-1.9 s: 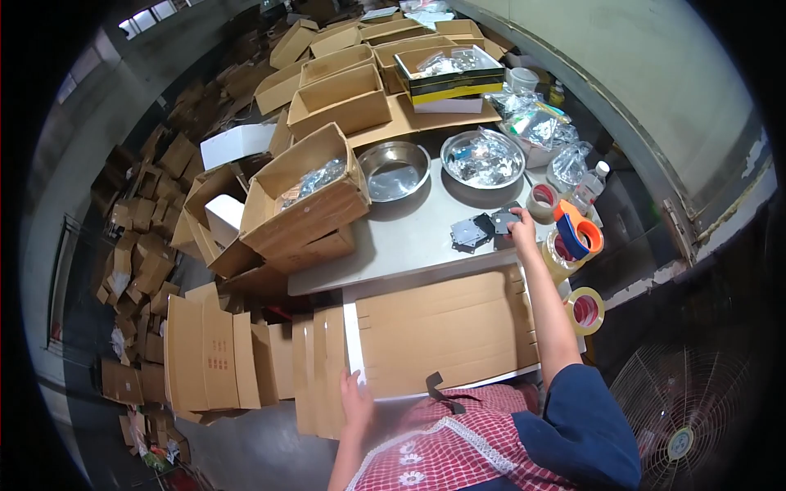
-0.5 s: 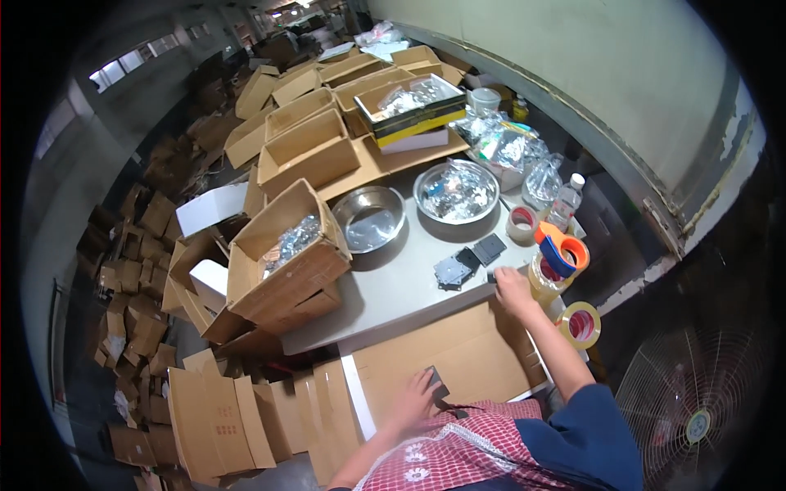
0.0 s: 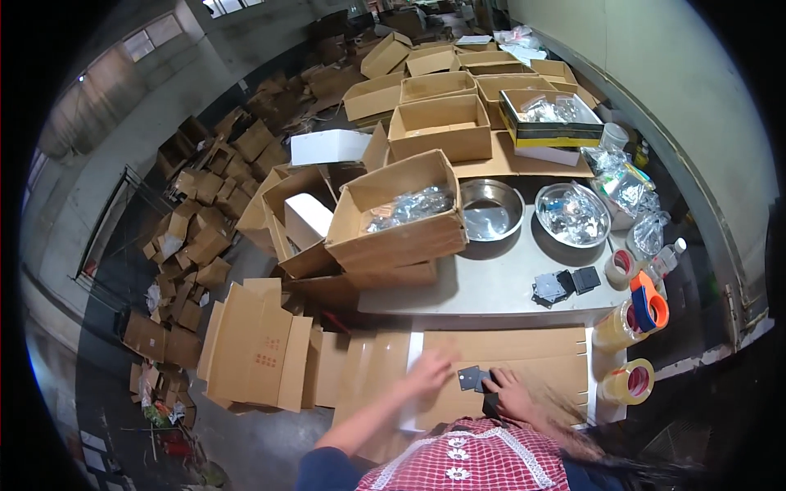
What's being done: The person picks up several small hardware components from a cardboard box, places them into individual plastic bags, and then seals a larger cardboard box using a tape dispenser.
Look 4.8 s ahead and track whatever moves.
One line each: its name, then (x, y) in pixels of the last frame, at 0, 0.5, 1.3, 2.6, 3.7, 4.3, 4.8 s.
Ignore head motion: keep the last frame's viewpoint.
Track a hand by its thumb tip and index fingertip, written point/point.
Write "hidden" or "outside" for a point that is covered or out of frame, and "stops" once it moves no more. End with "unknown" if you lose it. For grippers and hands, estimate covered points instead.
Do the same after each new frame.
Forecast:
brown cardboard box with taped side: (397, 212) (409, 214) (426, 219) (412, 220) stops
small white cardboard tray box: (307, 220) (307, 220) (307, 220) (327, 136) (422, 117) stops
clear bag of long dark parts: hidden hidden hidden hidden hidden (315, 181) (479, 344)
left hand: (449, 364)/(459, 354) (393, 266)/(398, 249) (405, 254)/(408, 237) (281, 139)/(290, 132) (332, 240)/(331, 224) (324, 192)/(327, 178) (470, 363)/(485, 354)
right hand: (496, 399)/(489, 379) (492, 388)/(489, 368) (483, 387)/(475, 369) (482, 389)/(480, 370) (482, 405)/(484, 385) (475, 398)/(475, 375) (471, 400)/(459, 378)

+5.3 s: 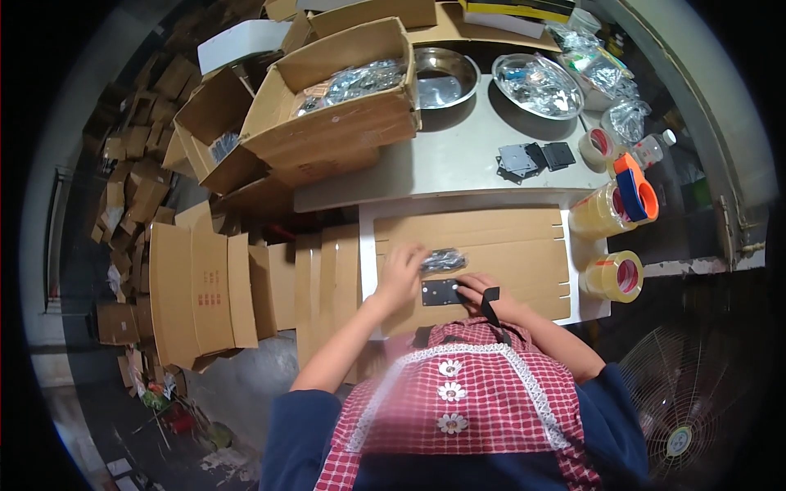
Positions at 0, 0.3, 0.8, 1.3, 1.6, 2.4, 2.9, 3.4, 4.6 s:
brown cardboard box with taped side: (334, 98) (334, 98) (334, 98) (334, 98) (334, 98) (334, 98) (344, 123) (444, 212) (423, 296)
pair of black square plates: (441, 292) (435, 288) (426, 285) (435, 281) stops
clear bag with blue parts: (325, 127) (325, 127) (325, 127) (325, 127) (325, 127) (325, 127) (325, 127) (325, 127) (408, 319)
left hand: (420, 276)/(434, 252) (412, 314)/(423, 293) (410, 283)/(396, 251) (440, 294)/(414, 251) (441, 294)/(418, 254) (443, 296)/(423, 258) (444, 293)/(424, 254) (374, 281)/(380, 266) (360, 385)/(361, 342)
right hand: (469, 304)/(460, 288) (467, 301)/(456, 288) (463, 270)/(458, 243) (456, 272)/(451, 246) (473, 209)/(470, 187) (437, 74)/(436, 84) (449, 144)/(438, 128) (560, 279)/(535, 238) (423, 350)/(415, 332)

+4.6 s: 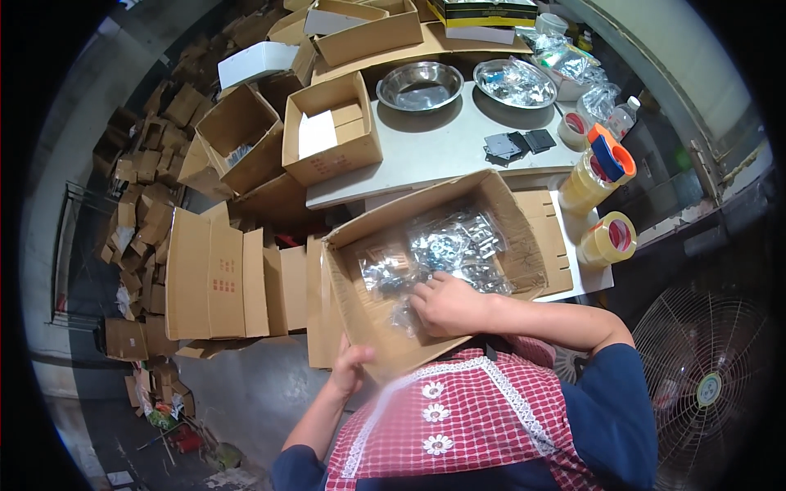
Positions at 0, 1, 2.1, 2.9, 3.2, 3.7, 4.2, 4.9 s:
brown cardboard box with taped side: (427, 273) (398, 272) (366, 293) (332, 278) (314, 273) (318, 278) (335, 270) (382, 264)
clear bag with blue parts: (415, 301) (454, 249) hidden (476, 247) stops
clear bag of metal hinges: hidden hidden (416, 274) (510, 220) (510, 233) (491, 236) (493, 229) (502, 216)
left hand: (369, 354)/(370, 319) (357, 355)/(360, 333) (335, 377)/(336, 348) (293, 366)/(292, 340) (276, 361)/(276, 336) (286, 362)/(285, 337) (293, 354)/(296, 332) (326, 347)/(333, 323)
right hand: (430, 320)/(421, 302) (453, 245)/(461, 215) (429, 267)/(436, 257) (537, 220)/(534, 219) (532, 222)/(528, 222) (512, 228)/(514, 215) (502, 243)/(498, 224) (435, 221)/(421, 215)

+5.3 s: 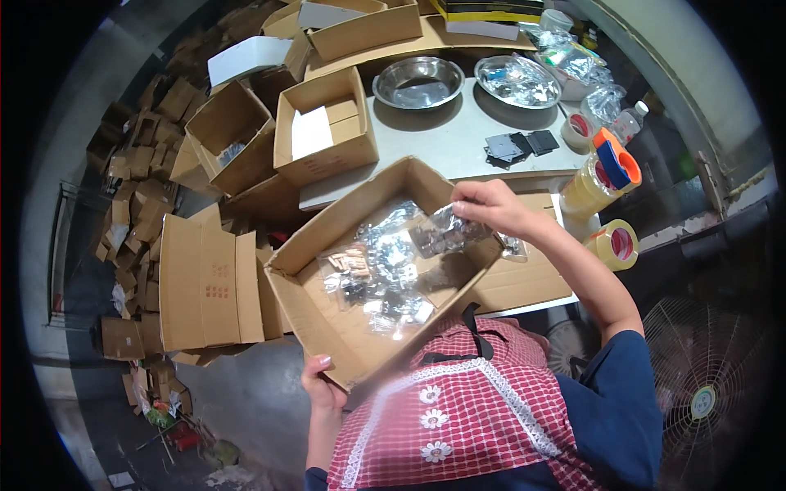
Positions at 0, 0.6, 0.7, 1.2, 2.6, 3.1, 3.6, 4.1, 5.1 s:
brown cardboard box with taped side: (383, 270) (327, 270) (311, 272) (282, 300) (406, 277) (383, 278) (328, 268) (349, 266) (405, 279)
clear bag of metal brackets: (447, 231) (492, 229) (479, 243) (427, 270) hidden hidden (449, 270) (449, 270) hidden
small clear bag of metal fittings: hidden hidden hidden hidden (399, 252) (435, 206) (519, 230) (517, 234) (535, 235)
clear bag of round silver parts: hidden hidden hidden (381, 234) (381, 234) (381, 234) (381, 234) (381, 234) (451, 280)
left hand: (322, 357)/(329, 329) (281, 359)/(282, 333) (269, 364)/(268, 338) (259, 391)/(257, 366) (345, 360)/(347, 325) (327, 355)/(332, 329) (279, 360)/(281, 334) (292, 356)/(295, 331) (340, 355)/(323, 293)
right hand: (456, 210)/(457, 210) (506, 206)/(503, 213) (489, 221)/(485, 226) (441, 266)/(431, 256) (425, 273)/(405, 271) (451, 226)/(427, 185) (536, 238)/(522, 218) (525, 238)/(513, 214) (450, 301)/(428, 260)

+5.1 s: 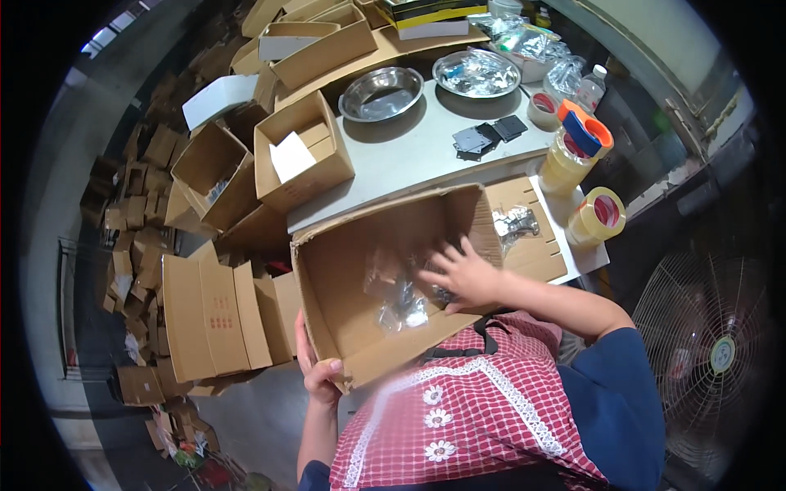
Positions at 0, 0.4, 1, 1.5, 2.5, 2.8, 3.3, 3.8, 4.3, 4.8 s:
brown cardboard box with taped side: (393, 282) (389, 292) (376, 298) (374, 301) (368, 298) (376, 288) (368, 289) (377, 277) (312, 269) (252, 137)
clear bag of round silver parts: (436, 276) (433, 302) (483, 239) (486, 246) (486, 246) (486, 246) (486, 246) (486, 246) hidden hidden
bunch of small hardware bags: (398, 295) (398, 295) (398, 295) (398, 295) (403, 308) (415, 295) (454, 257) (445, 254) (434, 250) (511, 216)
left hand: (337, 362)/(318, 306) (341, 371)/(309, 324) (330, 379)/(301, 336) (338, 379)/(299, 332) (351, 369)/(302, 320) (356, 360)/(304, 311) (337, 364)/(287, 322) (335, 345)/(294, 292) (262, 356)/(231, 315) (215, 206)/(233, 197)
right hand: (444, 299)/(416, 262) (439, 314)/(425, 301) (486, 255)/(472, 227) (422, 276)/(417, 263) (421, 326)/(415, 310) (416, 321)/(421, 304) (468, 262)/(464, 242) (432, 322)/(421, 317) (469, 261)/(453, 252) (529, 220)/(519, 205)

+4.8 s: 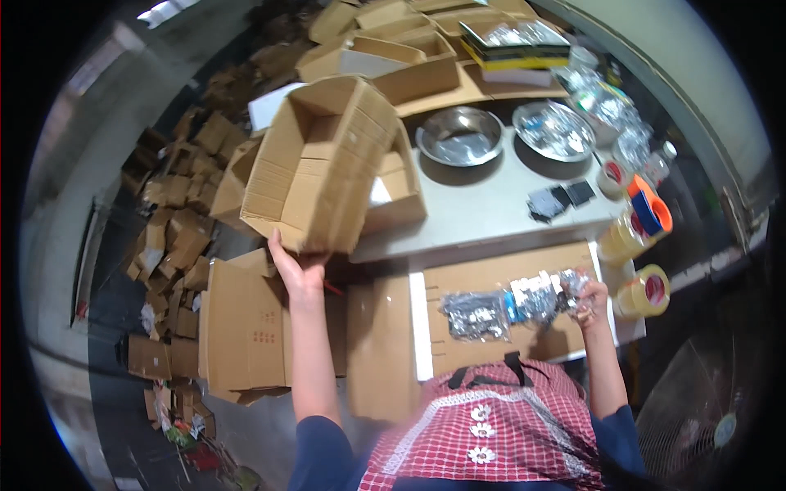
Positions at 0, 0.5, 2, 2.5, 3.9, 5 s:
brown cardboard box with taped side: (322, 164) (338, 163) stops
bunch of small hardware bags: (572, 290) (527, 309) (508, 312) (499, 314) stops
left hand: (275, 231)/(293, 222) (443, 303)/(437, 285) (469, 325)/(475, 306) (485, 305)/(485, 303) (490, 304)/(489, 299) (497, 316)/(490, 292)
right hand: (582, 289)/(574, 273) (530, 305)/(520, 290) (502, 301)/(495, 298) (503, 298)/(498, 301) (504, 296)/(501, 299) (503, 305)/(502, 308)

